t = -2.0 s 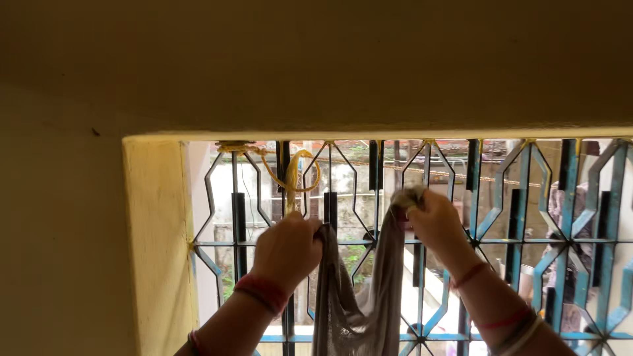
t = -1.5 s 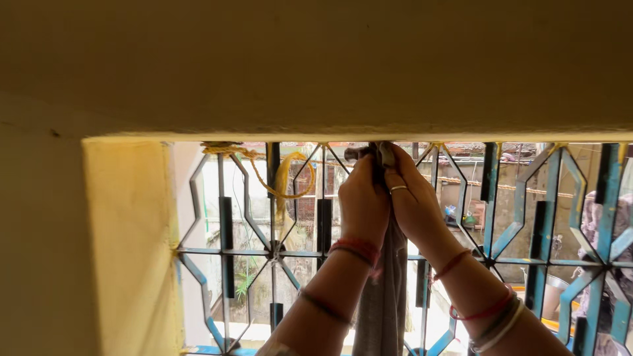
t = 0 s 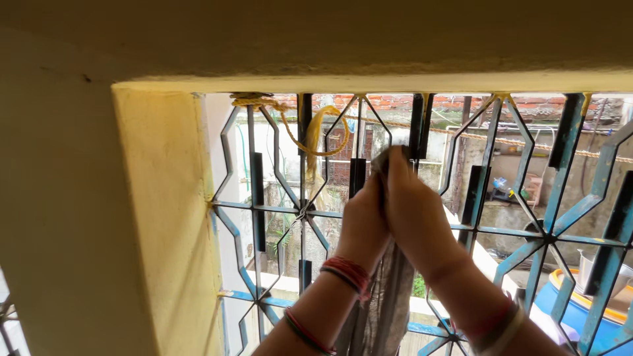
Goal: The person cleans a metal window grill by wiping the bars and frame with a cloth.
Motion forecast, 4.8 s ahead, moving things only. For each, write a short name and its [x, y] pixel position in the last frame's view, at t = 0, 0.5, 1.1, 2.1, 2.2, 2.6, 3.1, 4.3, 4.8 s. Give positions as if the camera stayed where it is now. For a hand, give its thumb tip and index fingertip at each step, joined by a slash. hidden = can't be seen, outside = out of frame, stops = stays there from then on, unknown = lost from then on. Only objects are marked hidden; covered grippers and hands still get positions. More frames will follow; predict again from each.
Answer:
grey cloth: [388, 287] [387, 280] [379, 304] [350, 282] [348, 291] [320, 319] [304, 312] [300, 277] [325, 246]
frayed yellow rope: [324, 133] [324, 133] [324, 133] [324, 133] [324, 133] [324, 133] [293, 152] [341, 141] [363, 119]
left hand: [386, 195]/[383, 183] [356, 224]/[363, 202] [365, 202]/[367, 175] [334, 214]/[343, 198] [328, 230]/[338, 214] [281, 273]/[289, 260] [309, 268]/[306, 277] [309, 201]/[310, 199] [342, 138]/[336, 116]
right hand: [390, 176]/[389, 154] [402, 232]/[395, 197] [380, 215]/[378, 179] [372, 223]/[353, 185] [365, 237]/[350, 209] [352, 294]/[327, 266] [341, 154]/[333, 130] [366, 193]/[385, 176] [393, 134]/[402, 133]

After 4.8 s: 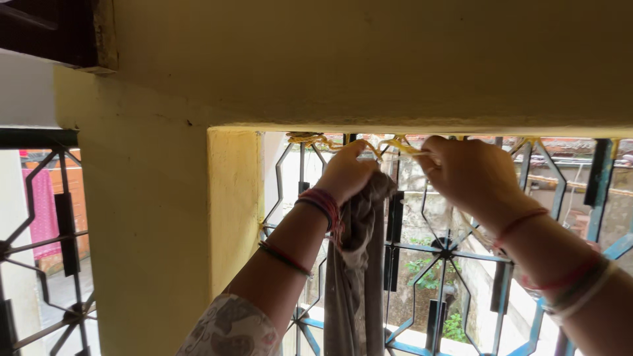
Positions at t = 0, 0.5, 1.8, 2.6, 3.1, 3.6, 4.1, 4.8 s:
grey cloth: [356, 257] [358, 293] [341, 304] [344, 303] [329, 291] [346, 263] [340, 295] [288, 280]
frayed yellow rope: [394, 145] [390, 159] [396, 144] [393, 137] stops
left hand: [374, 161]/[368, 142] [385, 223]/[395, 214] [373, 250]/[372, 247] [372, 246]/[369, 247] [358, 220]/[360, 220] [310, 184]/[316, 176] [349, 213]/[341, 183] [283, 190]/[278, 157]
right hand: [420, 158]/[428, 157] [430, 254]/[442, 227] [422, 158]/[420, 155] [383, 186]/[410, 132] [387, 221]/[382, 207] [386, 191]/[389, 176] [359, 217]/[350, 181] [305, 200]/[281, 170]

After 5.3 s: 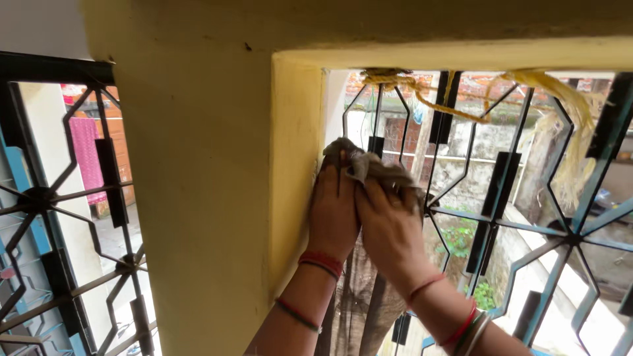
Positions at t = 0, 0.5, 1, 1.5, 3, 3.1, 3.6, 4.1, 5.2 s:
grey cloth: [364, 277] [341, 325] [359, 321] [350, 323] outside outside outside outside outside
left hand: [353, 187]/[343, 152] [324, 308]/[323, 268] [348, 254]/[347, 222] [346, 294]/[346, 264] [428, 350]/[421, 309] [435, 353]/[425, 312] [422, 340]/[421, 304] [464, 346]/[462, 309] [507, 352]/[511, 318]
right hand: [370, 210]/[357, 185] [350, 334]/[345, 318] [372, 269]/[369, 237] [363, 305]/[358, 260] outside/[478, 312] outside/[464, 312] [485, 353]/[469, 310] outside/[506, 307] outside/[568, 329]

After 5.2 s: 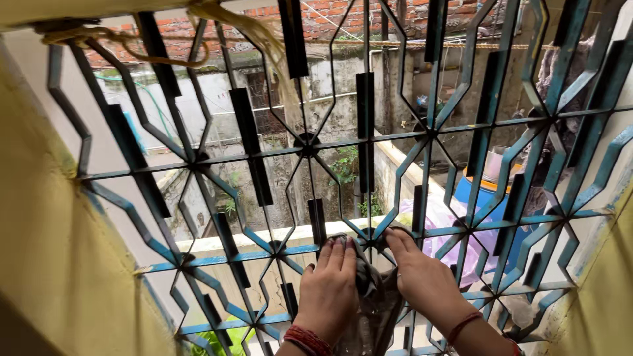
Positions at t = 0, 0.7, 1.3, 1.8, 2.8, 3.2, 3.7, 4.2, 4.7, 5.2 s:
grey cloth: [374, 302] [375, 298] [387, 299] [423, 278] [439, 266] [439, 269] [453, 271] [438, 266] [453, 268] [457, 272]
left hand: [347, 273]/[345, 240] [341, 271]/[338, 239] [355, 254]/[347, 234] [387, 252]/[389, 210] [403, 246]/[417, 225] [404, 241]/[418, 225] [405, 244]/[416, 223] [386, 255]/[396, 234] [404, 257]/[409, 234] [408, 249]/[419, 229]
right hand: [408, 267]/[388, 229] [421, 272]/[410, 229] [443, 251]/[427, 211] [458, 220]/[456, 178] [490, 260]/[496, 229] [494, 240]/[487, 207] [519, 238]/[525, 203] [544, 202]/[522, 197] [545, 223]/[536, 214] [548, 236]/[547, 226]

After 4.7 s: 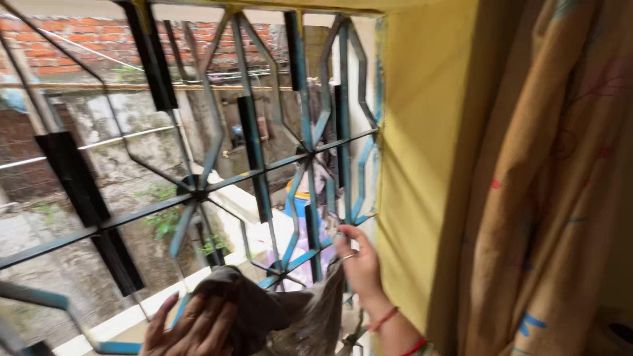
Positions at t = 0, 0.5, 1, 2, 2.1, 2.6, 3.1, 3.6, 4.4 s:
grey cloth: [282, 316] [287, 319] [297, 302] [300, 295] [301, 293] [306, 281] [305, 288] [288, 306] outside
left hand: [226, 333]/[226, 303] [224, 326]/[230, 297] [223, 330]/[226, 303] [224, 325]/[226, 302] [225, 323]/[227, 302] [224, 323]/[227, 304] [223, 324]/[224, 301] [230, 325]/[230, 299] [268, 332]/[229, 273]
right hand: [344, 236]/[338, 228] [351, 243]/[349, 234] [354, 206]/[347, 188] [369, 215]/[360, 205] [367, 218]/[360, 205] [377, 199]/[365, 184] [361, 185]/[357, 175] [365, 182]/[365, 184] outside

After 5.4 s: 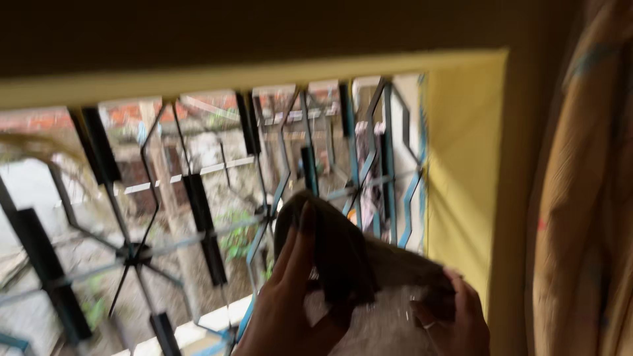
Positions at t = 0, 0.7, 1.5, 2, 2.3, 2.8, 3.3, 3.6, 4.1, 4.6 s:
grey cloth: [371, 292] [364, 206] [362, 202] [354, 218] [347, 206] [342, 233] [343, 213] [339, 234] [308, 272] [264, 244]
left hand: [343, 295]/[299, 205] [288, 240]/[277, 182] [296, 241]/[286, 183] [292, 236]/[285, 181] [295, 243]/[288, 187] [293, 235]/[286, 186] [295, 233]/[288, 184] [298, 234]/[292, 185] [265, 260]/[241, 207] [247, 195]/[237, 152]
right hand: [434, 306]/[446, 282] [416, 91]/[407, 82] [394, 99]/[403, 82] [410, 140]/[417, 132] [380, 100]/[381, 87] [395, 173]/[394, 164] [366, 114]/[363, 96] [372, 169]/[372, 158] [350, 180]/[347, 164] [275, 195]/[262, 163]

